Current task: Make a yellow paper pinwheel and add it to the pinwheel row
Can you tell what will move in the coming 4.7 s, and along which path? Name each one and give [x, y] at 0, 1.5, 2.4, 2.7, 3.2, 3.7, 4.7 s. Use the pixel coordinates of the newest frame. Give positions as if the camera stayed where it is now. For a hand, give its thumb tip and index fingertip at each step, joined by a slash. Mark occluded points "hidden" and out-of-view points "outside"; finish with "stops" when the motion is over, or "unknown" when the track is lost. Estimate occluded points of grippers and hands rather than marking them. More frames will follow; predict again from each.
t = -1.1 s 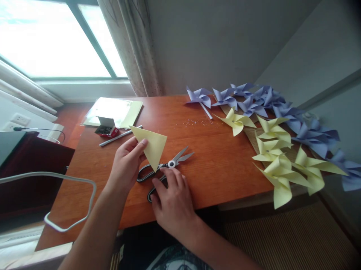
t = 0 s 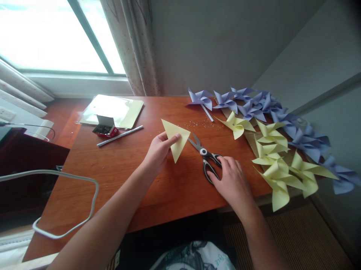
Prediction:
yellow paper square: [177, 138] [164, 132] [168, 131] [168, 130] [166, 131] [163, 131] [163, 127]
black-handled scissors: [204, 152] [187, 140] [189, 140] [189, 139] [196, 131] [195, 136] [192, 136]
left hand: [183, 136]/[182, 134] [171, 129]/[169, 130] [173, 131]/[171, 130] [174, 131]/[171, 130] [172, 130]/[170, 128] [168, 128]/[167, 126] [167, 128]/[167, 126]
right hand: [211, 170]/[216, 158] [186, 155]/[189, 155] [185, 159]/[195, 153] [185, 158]/[195, 153] [191, 145]/[197, 148] [202, 149]/[203, 144] [167, 140]/[172, 119]

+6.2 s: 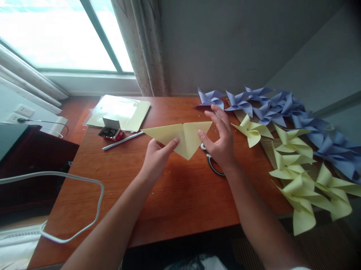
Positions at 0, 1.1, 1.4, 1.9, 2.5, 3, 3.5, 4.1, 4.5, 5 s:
yellow paper square: [183, 138] [171, 138] [170, 137] [175, 137] [186, 135] [189, 136] [189, 135] [195, 139] stops
left hand: [180, 138]/[181, 133] [156, 126]/[172, 128] [153, 123]/[173, 128] [156, 125]/[168, 126] [180, 137]/[181, 138] [180, 139]/[184, 136] [176, 135]/[183, 134] [185, 147]/[191, 141] [187, 152]/[192, 142] [188, 151]/[192, 141]
right hand: [200, 132]/[206, 112] [186, 151]/[185, 141] [188, 151]/[185, 140] [197, 137]/[193, 145] [201, 131]/[200, 129] [206, 128]/[204, 133] [206, 128]/[203, 125] [210, 124]/[207, 126] stops

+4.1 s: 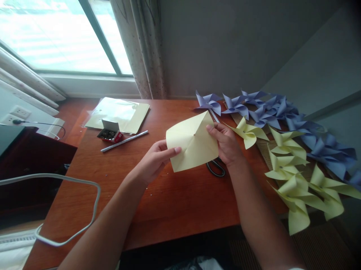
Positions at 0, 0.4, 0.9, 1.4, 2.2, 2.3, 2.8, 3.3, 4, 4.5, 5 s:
yellow paper square: [193, 140] [192, 143] [192, 142] [193, 142] [171, 123] [168, 122] [171, 122] [156, 115] [168, 124] [174, 128] [174, 128]
black-handled scissors: [214, 166] [214, 166] [214, 166] [214, 166] [214, 166] [214, 166] [199, 153] [201, 161] [183, 181] [180, 179] [178, 180]
left hand: [183, 149]/[189, 143] [186, 153]/[191, 143] [186, 152]/[190, 143] [190, 161]/[192, 152] [179, 141]/[179, 140] [180, 141]/[178, 140] [183, 144]/[181, 144] [172, 136]/[174, 141] [184, 143]/[186, 152] [189, 148]/[190, 157] [191, 148]/[191, 158]
right hand: [207, 126]/[205, 128] [206, 127]/[204, 129] [207, 126]/[206, 128] [207, 126]/[207, 129] [215, 147]/[211, 146] [216, 153]/[213, 148] [213, 164]/[214, 158] [215, 169]/[214, 169] [201, 192]/[201, 192] stops

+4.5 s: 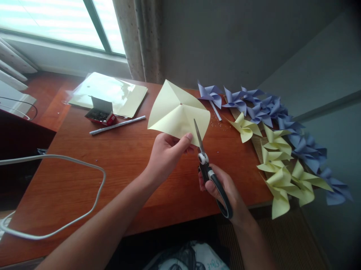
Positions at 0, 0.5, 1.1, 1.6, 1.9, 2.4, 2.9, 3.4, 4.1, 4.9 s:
yellow paper square: [180, 112] [180, 112] [181, 110] [182, 108] [182, 107] [182, 107] [181, 109] [179, 115] [180, 120] [184, 124]
left hand: [196, 134]/[195, 144] [197, 135]/[196, 145] [198, 136]/[196, 146] [197, 137]/[196, 146] [197, 137]/[196, 147] [197, 136]/[196, 147] [198, 137]/[196, 146] [198, 137]/[196, 146] [192, 134]/[191, 137] [200, 138]/[199, 133]
right hand: [205, 180]/[202, 180] [204, 181]/[202, 180] [203, 180]/[201, 179] [202, 181]/[202, 181] [201, 182]/[203, 181] [199, 182]/[202, 182] [198, 184]/[202, 182] [198, 183]/[204, 184] [204, 183]/[202, 184] [204, 181]/[203, 181]

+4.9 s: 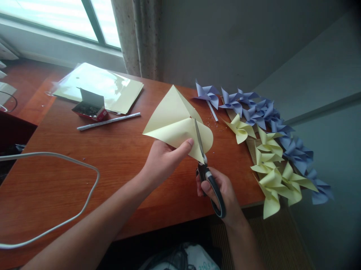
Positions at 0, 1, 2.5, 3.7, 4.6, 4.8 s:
yellow paper square: [181, 123] [181, 124] [178, 119] [199, 141] [182, 118] [181, 117]
black-handled scissors: [204, 162] [204, 162] [202, 165] [250, 132] [219, 150] [212, 167]
left hand: [198, 138]/[197, 132] [197, 139]/[197, 136] [190, 135]/[189, 127] unknown
right hand: [200, 182]/[199, 182] [197, 183]/[200, 184] [199, 190]/[200, 188] [224, 148]/[227, 144] [210, 168]/[208, 168] [210, 189]/[206, 185]

